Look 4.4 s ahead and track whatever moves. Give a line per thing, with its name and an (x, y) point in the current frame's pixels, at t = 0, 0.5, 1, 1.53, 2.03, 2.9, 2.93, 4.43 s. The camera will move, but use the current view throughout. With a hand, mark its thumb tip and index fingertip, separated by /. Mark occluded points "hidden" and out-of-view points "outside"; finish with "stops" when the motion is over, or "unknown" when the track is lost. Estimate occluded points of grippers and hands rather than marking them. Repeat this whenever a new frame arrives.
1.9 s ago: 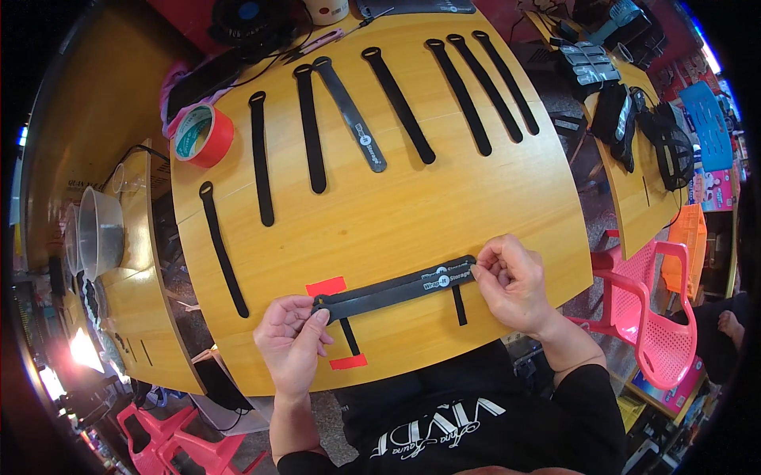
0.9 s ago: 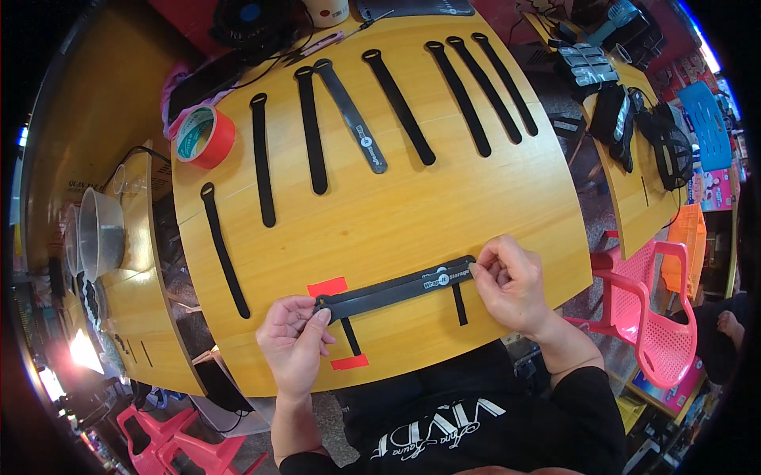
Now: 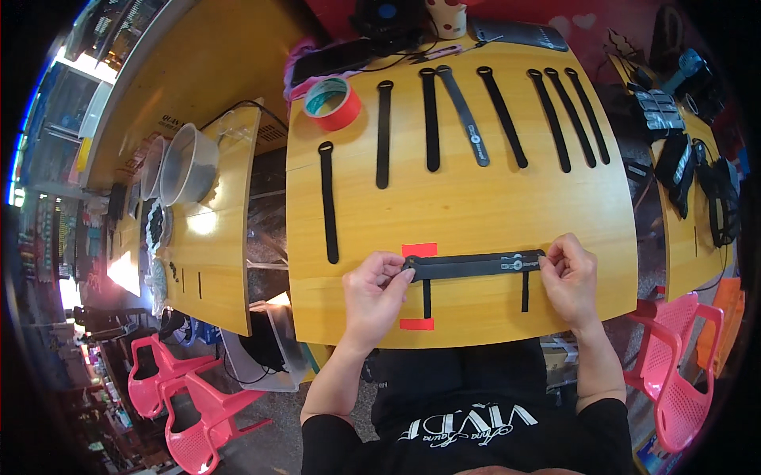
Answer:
black hook-and-loop strap: (328, 203) (328, 203) (328, 203) (328, 203) (328, 203) (317, 202) (303, 207) (476, 337)
left hand: (409, 271)/(406, 265) (411, 269)/(406, 264) (414, 269)/(409, 268) (388, 263)/(390, 260) (415, 296)/(414, 263) (313, 219)/(301, 212) (305, 223)/(293, 215) (404, 326)/(412, 318)
right hand: (547, 259)/(554, 260) (548, 257)/(556, 260) (549, 257)/(556, 261) (545, 258)/(553, 258) (483, 326)/(505, 273) (529, 295)/(545, 266) (529, 296)/(545, 267) (546, 326)/(543, 320)

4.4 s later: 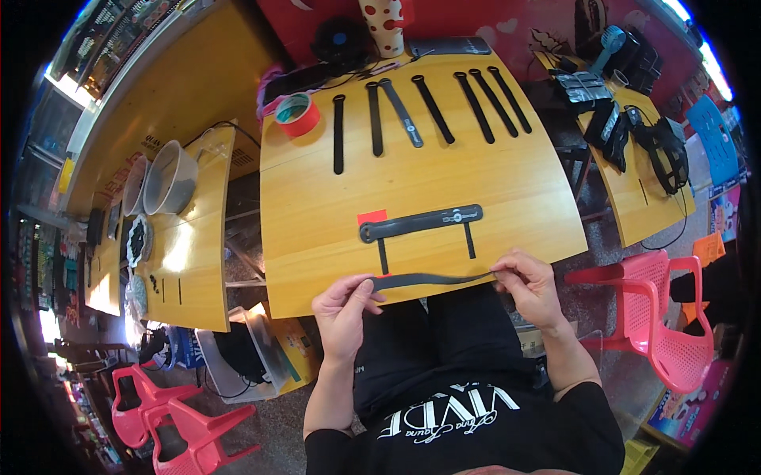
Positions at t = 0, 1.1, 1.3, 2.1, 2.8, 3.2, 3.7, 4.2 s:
black hook-and-loop strap: (430, 279) (424, 232) (424, 233) (424, 236) (427, 235) (428, 238) (429, 239) (423, 230)
left hand: (367, 284)/(373, 277) (360, 246)/(357, 238) (360, 246)/(357, 239) (362, 244)/(358, 239) (370, 247)/(366, 246) (370, 249)/(358, 241) (355, 248)/(350, 236) (387, 269)/(382, 245)
right hand: (498, 270)/(493, 264) (489, 228)/(494, 215) (487, 229)/(494, 216) (486, 227)/(493, 219) (493, 227)/(499, 219) (494, 227)/(499, 218) (494, 224)/(500, 217) (457, 244)/(465, 221)

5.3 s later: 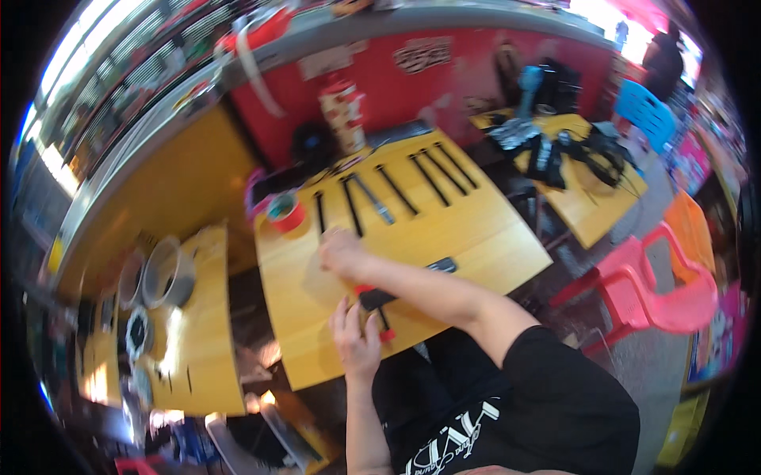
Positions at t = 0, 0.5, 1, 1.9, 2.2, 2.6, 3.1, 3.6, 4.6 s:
black hook-and-loop strap: (321, 215) (324, 216) (323, 268) (467, 339) (455, 341) (453, 330) (447, 320) (449, 326) (434, 309)
left hand: (370, 318)/(357, 304) (363, 318)/(352, 306) (354, 320)/(332, 305) (410, 363)/(409, 356) (408, 367)/(407, 362) (393, 367)/(395, 364) (372, 358)/(372, 349) (374, 357)/(372, 348) (361, 344)/(357, 332)
right hand: (325, 266)/(331, 259) (311, 262)/(311, 258) (334, 283)/(332, 275) (471, 321)/(472, 318) (470, 333)/(466, 333) (481, 315)/(479, 314) (476, 308)/(470, 305) (479, 311)/(476, 307) (469, 299)/(468, 297)

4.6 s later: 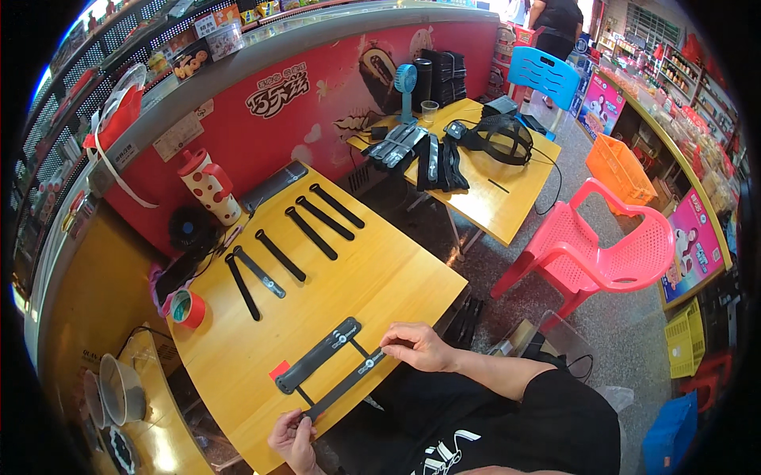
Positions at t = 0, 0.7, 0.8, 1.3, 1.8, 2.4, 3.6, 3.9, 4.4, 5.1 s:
black hook-and-loop strap: (345, 385) (343, 382) (341, 385) (329, 369) (329, 365) (329, 367) (329, 366) (330, 366) stops
left hand: (303, 419)/(295, 409) (305, 414)/(299, 408) (305, 419)/(299, 414) (289, 403)/(281, 399) (293, 401)/(286, 399) (292, 400)/(287, 399) (293, 401)/(288, 400) (294, 400)/(288, 400) (299, 397)/(294, 398) (299, 396)/(295, 395)
right hand: (387, 351)/(384, 349) (382, 348)/(379, 346) (378, 349)/(375, 349) (374, 330)/(375, 327) (376, 328)/(373, 324) (378, 328)/(373, 323) (375, 328)/(372, 323) (375, 327)/(372, 322) (378, 322)/(376, 320) (383, 320)/(381, 319)

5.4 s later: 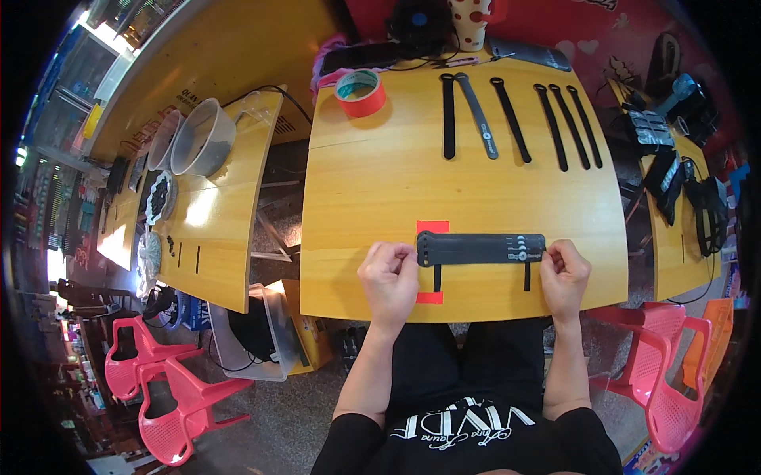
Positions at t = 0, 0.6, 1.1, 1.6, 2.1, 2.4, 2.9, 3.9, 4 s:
black hook-and-loop strap: (482, 258) (481, 247) (462, 247) (472, 253) (555, 358) (569, 388) (507, 308) (474, 268) (474, 268)
left hand: (412, 255)/(412, 252) (432, 256)/(415, 251) (425, 250)/(414, 256) (429, 251)/(422, 253) (546, 392)/(550, 387) (556, 405)/(560, 401) (453, 304)/(448, 302) (410, 257)/(405, 249) (410, 257)/(406, 249)
right hand: (550, 255)/(551, 256) (547, 246)/(549, 248) (452, 234)/(454, 229) (430, 238)/(434, 227) (427, 235)/(426, 224) (460, 260)/(449, 254) (564, 325)/(558, 326) (545, 264)/(546, 261) (545, 265)/(547, 261)

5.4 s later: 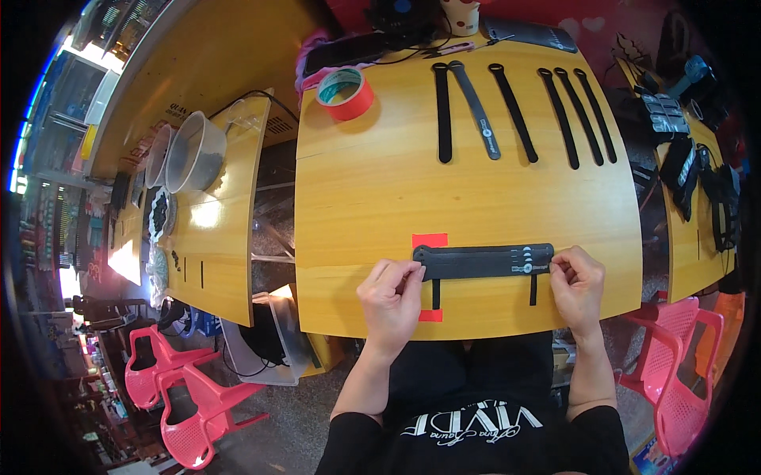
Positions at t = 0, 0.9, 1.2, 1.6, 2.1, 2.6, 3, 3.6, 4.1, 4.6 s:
black hook-and-loop strap: (444, 112) (444, 112) (444, 112) (444, 112) (402, 121) (430, 257) (496, 375) (491, 292) (488, 281) (489, 279)
left hand: (418, 269)/(417, 266) (413, 272)/(412, 269) (409, 268)/(410, 269) (390, 258)/(391, 251) (394, 259)/(394, 250) (410, 260)/(415, 239) (451, 360)/(453, 359) (412, 285)/(407, 269) stops
right hand: (557, 264)/(557, 266) (557, 265)/(558, 267) (558, 265)/(558, 264) (545, 240)/(545, 232) (422, 164)/(420, 160) (471, 248)/(460, 251) (530, 360)/(529, 360) (555, 284)/(556, 278) (551, 271)/(558, 271) (550, 271)/(559, 273)

